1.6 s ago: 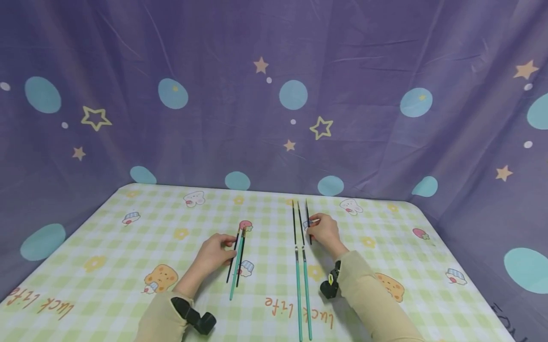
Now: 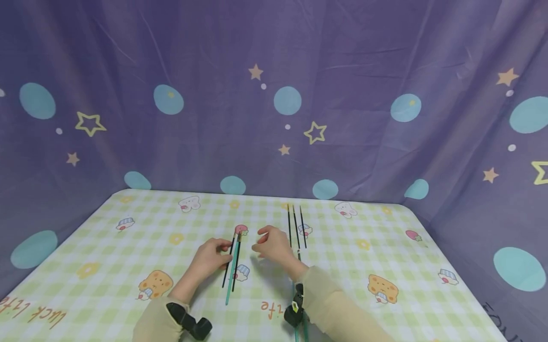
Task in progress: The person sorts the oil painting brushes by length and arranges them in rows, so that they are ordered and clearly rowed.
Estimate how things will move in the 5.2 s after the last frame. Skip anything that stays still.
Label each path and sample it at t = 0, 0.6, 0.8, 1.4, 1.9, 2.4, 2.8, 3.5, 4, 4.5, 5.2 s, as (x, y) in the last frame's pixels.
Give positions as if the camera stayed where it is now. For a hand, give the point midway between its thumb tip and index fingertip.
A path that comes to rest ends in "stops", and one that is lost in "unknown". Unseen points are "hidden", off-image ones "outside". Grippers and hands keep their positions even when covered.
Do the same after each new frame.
thin black paintbrush: (236, 265) (236, 265) (236, 265) (242, 263) (243, 262) (247, 261) (258, 251) (289, 231) (305, 225) stops
right hand: (249, 241) (234, 251) (233, 252) (235, 253) (236, 256) (238, 255) (250, 245) (282, 227) (299, 224) stops

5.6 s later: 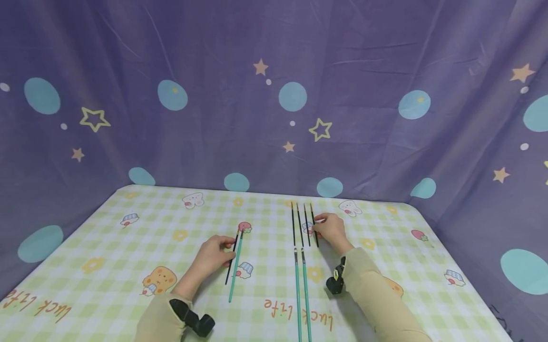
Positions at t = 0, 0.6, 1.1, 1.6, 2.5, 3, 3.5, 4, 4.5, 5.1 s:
long teal paintbrush: (235, 266) (235, 266) (235, 266) (235, 266) (238, 265) (241, 264) (241, 265) (248, 267) (266, 264) (294, 266)
right hand: (307, 224) (287, 224) (262, 235) (239, 252) (233, 257) (234, 257) (234, 257) (240, 259) (258, 258) (287, 259)

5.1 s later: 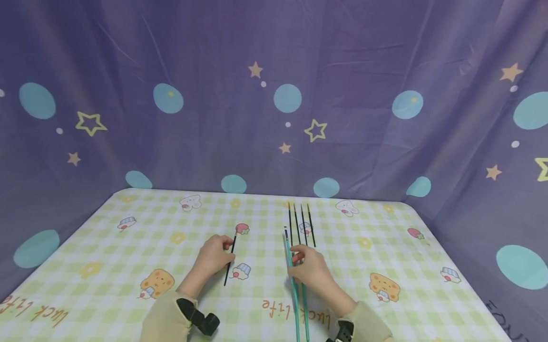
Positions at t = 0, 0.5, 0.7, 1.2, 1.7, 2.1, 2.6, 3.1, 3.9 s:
long teal paintbrush: (291, 266) (310, 277) (314, 282) (319, 291) stops
thin black paintbrush: (230, 257) (231, 256) (233, 254) (249, 244) (269, 236) (277, 231) (282, 225) stops
left hand: (226, 250) (226, 248) (229, 245) (245, 237) (264, 230) (272, 224) (275, 218) (276, 220) (271, 221)
right hand: (284, 259) (302, 267) (306, 273) (311, 284) (310, 286) (310, 287) (309, 287) (309, 287) (312, 280)

